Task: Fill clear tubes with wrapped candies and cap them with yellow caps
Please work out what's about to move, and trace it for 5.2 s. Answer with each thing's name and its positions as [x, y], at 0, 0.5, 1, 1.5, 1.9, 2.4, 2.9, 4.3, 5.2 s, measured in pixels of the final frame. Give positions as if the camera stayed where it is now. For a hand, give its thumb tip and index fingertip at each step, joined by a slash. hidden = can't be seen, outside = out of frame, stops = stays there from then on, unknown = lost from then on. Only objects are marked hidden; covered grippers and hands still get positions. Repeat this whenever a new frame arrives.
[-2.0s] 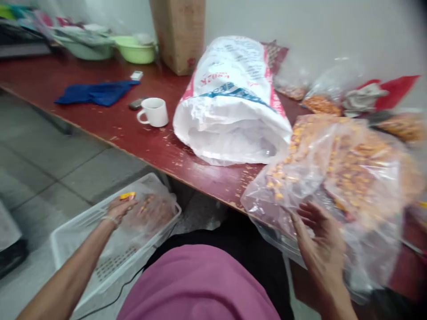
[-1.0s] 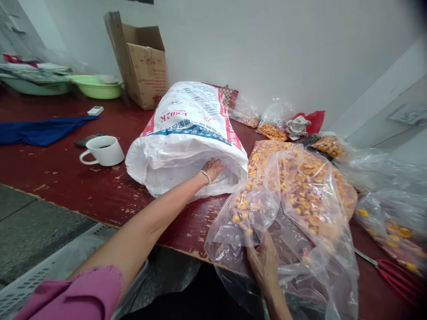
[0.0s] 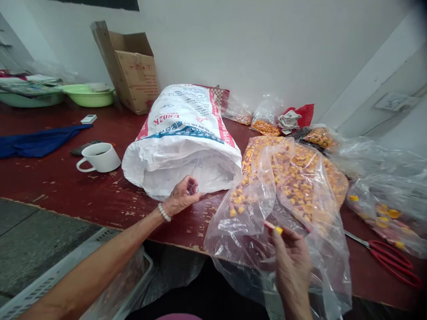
bunch of clear tubes with yellow caps: [191, 188] [206, 248] [208, 250] [215, 233] [235, 263] [229, 270] [223, 275] [168, 186] [183, 277]
left hand: [201, 192]/[198, 187] [210, 257]/[214, 236] [214, 269]/[217, 250] [226, 247]/[217, 229] [228, 267]/[238, 252] [226, 300]/[237, 270] [231, 307]/[228, 288] [181, 194]/[177, 183] [206, 285]/[197, 262]
right hand: [275, 228]/[280, 227] [218, 256]/[218, 248] [263, 245]/[259, 235] [244, 213]/[244, 211] [250, 263]/[242, 249] [250, 291]/[233, 262] [220, 291]/[224, 261] unknown

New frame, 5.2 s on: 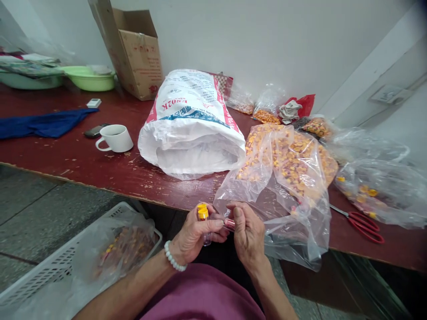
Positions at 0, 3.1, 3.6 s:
left hand: [224, 224]/[214, 214] [212, 123]/[209, 118] [205, 144]/[203, 140]
right hand: [237, 207]/[229, 209] [267, 205]/[267, 200] [292, 181]/[294, 176]

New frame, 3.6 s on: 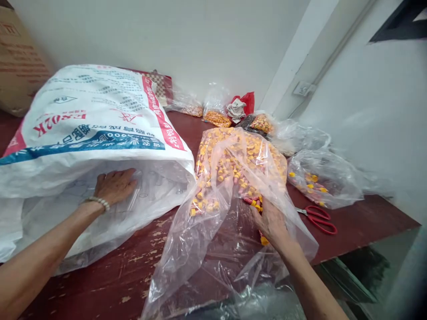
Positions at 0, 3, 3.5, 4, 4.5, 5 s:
clear plastic bag of yellow caps with candies: [234, 200] [225, 173] [226, 178] [231, 189] [237, 198] [235, 205]
left hand: [135, 178]/[133, 171] [202, 198]/[200, 184] [199, 193]/[201, 181] [189, 196]/[192, 184] [194, 210]/[197, 193] [113, 207]/[133, 202]
right hand: [254, 203]/[254, 194] [238, 115]/[242, 128] [243, 111]/[244, 123] [221, 244]/[210, 226] [236, 202]/[237, 199] [223, 215]/[222, 204]

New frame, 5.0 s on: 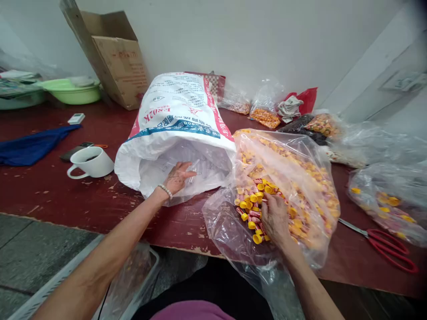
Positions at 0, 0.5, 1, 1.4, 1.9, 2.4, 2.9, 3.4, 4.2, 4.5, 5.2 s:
bunch of clear tubes with yellow caps: hidden [188, 176] [188, 227] [189, 244] [214, 262] [210, 268] [170, 226] [183, 182] [211, 257] [214, 264] [213, 261]
left hand: [182, 175]/[193, 175] [196, 181]/[196, 175] [193, 227]/[193, 224] [194, 244]/[198, 230] [219, 278]/[223, 260] [215, 256]/[220, 258] [177, 212]/[180, 211] [183, 185]/[186, 183] [225, 269]/[221, 265] [225, 272]/[228, 274] [225, 271]/[226, 273]
right hand: [264, 202]/[263, 194] [273, 203]/[272, 200] [250, 227]/[245, 220] [243, 232]/[241, 222] [225, 264]/[216, 249] [222, 268]/[218, 257] [247, 241]/[251, 227] [257, 243]/[254, 234] [211, 304]/[235, 238] [206, 291]/[226, 238] [205, 290]/[217, 237]

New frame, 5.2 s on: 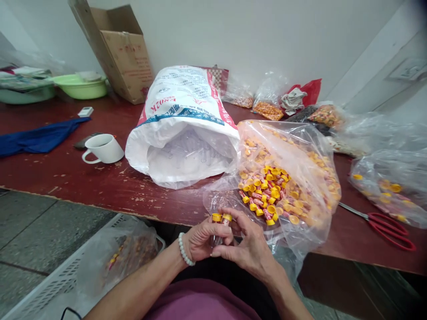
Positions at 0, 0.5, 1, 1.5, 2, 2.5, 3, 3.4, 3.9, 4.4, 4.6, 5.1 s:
bunch of clear tubes with yellow caps: [220, 228] [205, 155] [202, 157] [207, 215] [208, 225] [208, 239] [202, 243] [196, 249] [87, 261] [97, 260] [102, 259] [114, 257]
left hand: [231, 234]/[232, 238] [202, 156]/[207, 157] [202, 156]/[199, 156] [219, 227]/[220, 219] [222, 236]/[221, 234] [218, 242]/[221, 235] [208, 240]/[215, 235] [200, 252]/[206, 243] [97, 245]/[94, 248] [149, 182]/[158, 179] [172, 161]/[182, 161] [178, 163]/[177, 157]
right hand: [213, 251]/[223, 208] [269, 222]/[266, 212] [299, 216]/[296, 210] [246, 217]/[242, 207] [231, 232]/[231, 217] [207, 257]/[221, 218] [199, 268]/[214, 215] [192, 264]/[196, 233] [199, 244]/[199, 222] [214, 232]/[213, 219] [242, 226]/[241, 216] [252, 214]/[247, 205]

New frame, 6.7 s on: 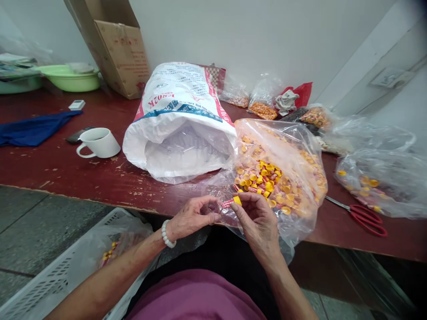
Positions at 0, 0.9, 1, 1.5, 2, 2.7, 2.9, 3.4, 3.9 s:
bunch of clear tubes with yellow caps: [215, 208] [222, 235] [220, 234] [220, 229] [213, 215] [216, 213] [216, 214] [212, 217] [205, 148]
left hand: [222, 218]/[225, 206] [233, 244]/[237, 238] [231, 244]/[235, 236] [228, 229]/[236, 230] [221, 216]/[221, 215] [228, 219]/[226, 219] [230, 225]/[227, 223] [226, 231]/[228, 217] [204, 151]/[207, 149]
right hand: [234, 205]/[239, 198] [210, 259]/[221, 214] [207, 274]/[219, 217] [213, 250]/[223, 208] [217, 224]/[222, 198] [225, 209]/[226, 200] [208, 238]/[220, 199] [209, 234]/[206, 209] [244, 201]/[241, 192]

